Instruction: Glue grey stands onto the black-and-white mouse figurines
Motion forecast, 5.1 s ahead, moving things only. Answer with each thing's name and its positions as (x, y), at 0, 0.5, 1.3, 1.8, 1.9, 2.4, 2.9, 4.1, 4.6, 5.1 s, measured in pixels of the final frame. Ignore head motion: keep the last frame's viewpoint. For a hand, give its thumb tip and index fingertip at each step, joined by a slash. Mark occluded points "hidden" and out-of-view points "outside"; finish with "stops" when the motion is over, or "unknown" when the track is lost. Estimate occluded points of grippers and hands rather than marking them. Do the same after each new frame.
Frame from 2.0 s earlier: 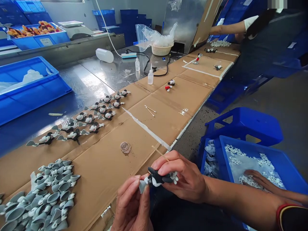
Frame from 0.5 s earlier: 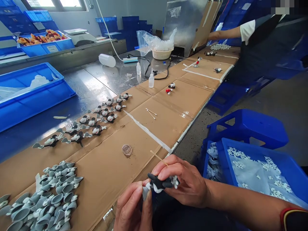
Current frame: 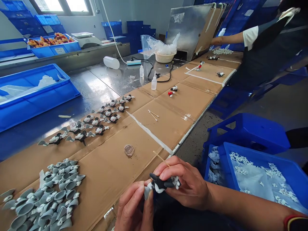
black-and-white mouse figurine: (160, 184) (160, 184) (159, 183) (161, 188) (162, 189) (161, 174) (158, 173) (161, 184) (161, 189) (160, 185)
wooden cotton swab: (163, 160) (163, 161) (163, 161) (173, 170) (176, 173) (165, 154) (159, 150) (168, 159) (166, 163) (165, 162)
left hand: (151, 191)/(145, 187) (149, 191)/(143, 187) (149, 192)/(142, 187) (148, 198)/(135, 177) (148, 198)/(136, 178) (152, 195)/(136, 179) (150, 194)/(137, 182) (148, 194)/(138, 181) (150, 193)/(145, 190) (150, 193)/(140, 187)
right hand: (162, 183)/(160, 179) (163, 184)/(161, 180) (163, 183)/(160, 179) (166, 187)/(167, 189) (170, 189)/(170, 191) (160, 175)/(162, 167) (157, 175)/(156, 166) (164, 187)/(167, 181) (164, 187)/(165, 185) (162, 185)/(162, 181)

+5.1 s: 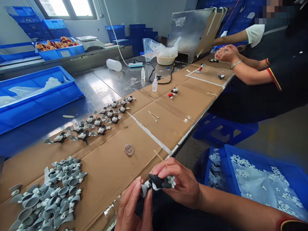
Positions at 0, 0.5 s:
wooden cotton swab: (162, 160) (159, 154)
left hand: (147, 191)/(138, 183) (138, 191)/(139, 181)
right hand: (159, 182)/(159, 178) (154, 183)/(153, 172)

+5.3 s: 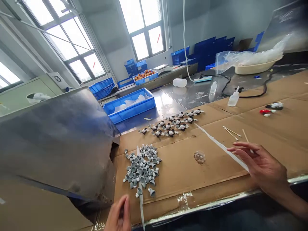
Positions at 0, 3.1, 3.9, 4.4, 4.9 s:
wooden cotton swab: (247, 140) (254, 142) (254, 141) (253, 140) (256, 138)
black-and-white mouse figurine with grey stand: (162, 123) (162, 123) (163, 122) (161, 122) (161, 111)
right hand: (235, 151)/(235, 144) (244, 148)/(240, 143) (246, 149)/(241, 143) (247, 149)/(242, 143) (252, 146)/(244, 144)

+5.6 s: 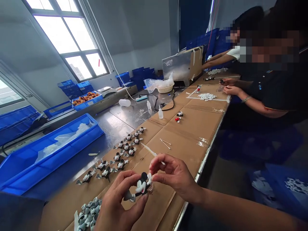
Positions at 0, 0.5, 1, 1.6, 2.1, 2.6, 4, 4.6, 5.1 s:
wooden cotton swab: (165, 153) (157, 154) (158, 154) (173, 142) (177, 138) (177, 137) (156, 135) (162, 132) (181, 135)
black-and-white mouse figurine with grey stand: (142, 185) (145, 186) (145, 186) (103, 152) hidden hidden hidden hidden hidden
black-and-white mouse figurine with grey stand: (120, 145) (120, 145) (120, 145) (120, 145) (120, 145) (121, 143) (135, 157) (137, 154) (115, 143)
left hand: (143, 192)/(143, 178) (147, 192)/(148, 178) (147, 193)/(148, 179) (105, 152)/(103, 152) (111, 150)/(110, 149) (121, 143)/(119, 143) (132, 160)/(134, 160) (132, 158)/(133, 154) (117, 142)/(113, 142)
right hand: (151, 180)/(153, 168) (153, 178)/(157, 166) (155, 177)/(158, 165) (169, 151)/(168, 148) (173, 146)/(172, 145) (174, 144)/(171, 144) (149, 154)/(153, 149) (153, 153)/(157, 144) (175, 147)/(175, 143)

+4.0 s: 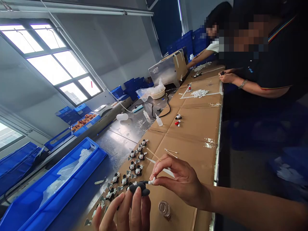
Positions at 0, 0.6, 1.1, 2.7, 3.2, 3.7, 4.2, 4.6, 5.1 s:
wooden cotton swab: (156, 157) (161, 152) (183, 147) hidden (194, 155) (188, 184) (171, 199) (167, 202) (163, 204)
black-and-white mouse figurine with grey stand: (139, 189) (140, 184) (119, 165) (124, 166) stops
left hand: (138, 190)/(139, 192) (138, 186)/(136, 184) (121, 164)/(117, 164) outside unknown
right hand: (153, 181)/(155, 175) (157, 179)/(159, 167) (180, 163)/(180, 158) unknown

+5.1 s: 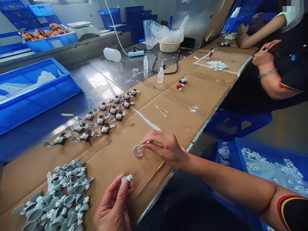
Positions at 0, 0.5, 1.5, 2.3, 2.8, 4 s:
wooden cotton swab: (144, 145) (142, 147) (142, 159) (140, 163) (143, 149) (139, 161)
grey stand: (127, 179) (127, 179) (134, 172) stops
left hand: (128, 182)/(120, 176) (128, 182)/(121, 177) (134, 173)/(131, 169) stops
right hand: (142, 145)/(141, 147) (140, 147)/(139, 148) (140, 157)/(140, 160) (136, 163)/(136, 165) (140, 151)/(140, 154) (137, 160)/(136, 162)

